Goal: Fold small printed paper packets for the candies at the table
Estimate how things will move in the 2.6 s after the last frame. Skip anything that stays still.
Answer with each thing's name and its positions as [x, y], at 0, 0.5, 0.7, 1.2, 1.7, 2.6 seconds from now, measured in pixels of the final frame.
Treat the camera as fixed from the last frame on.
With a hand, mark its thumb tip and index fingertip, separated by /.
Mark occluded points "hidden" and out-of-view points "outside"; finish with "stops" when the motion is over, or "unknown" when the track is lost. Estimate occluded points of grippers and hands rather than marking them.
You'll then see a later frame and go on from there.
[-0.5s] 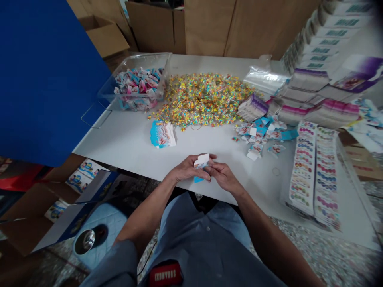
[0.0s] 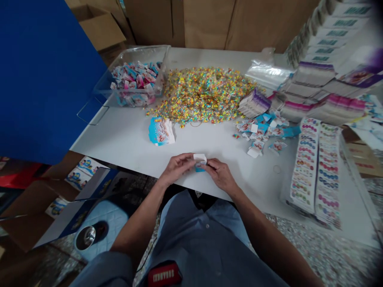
blue and white printed paper packet: [200, 163] [200, 166] [201, 169] [204, 168] stops
left hand: [198, 164]/[199, 157] [198, 165]/[195, 162] [199, 165]/[195, 162] [202, 165]/[199, 163] [204, 167]/[204, 164] [203, 168]/[205, 165]
right hand: [203, 166]/[199, 167] [202, 169]/[199, 165] [207, 164]/[202, 164] [206, 164]/[204, 163] [212, 169]/[208, 165] [211, 169]/[207, 165]

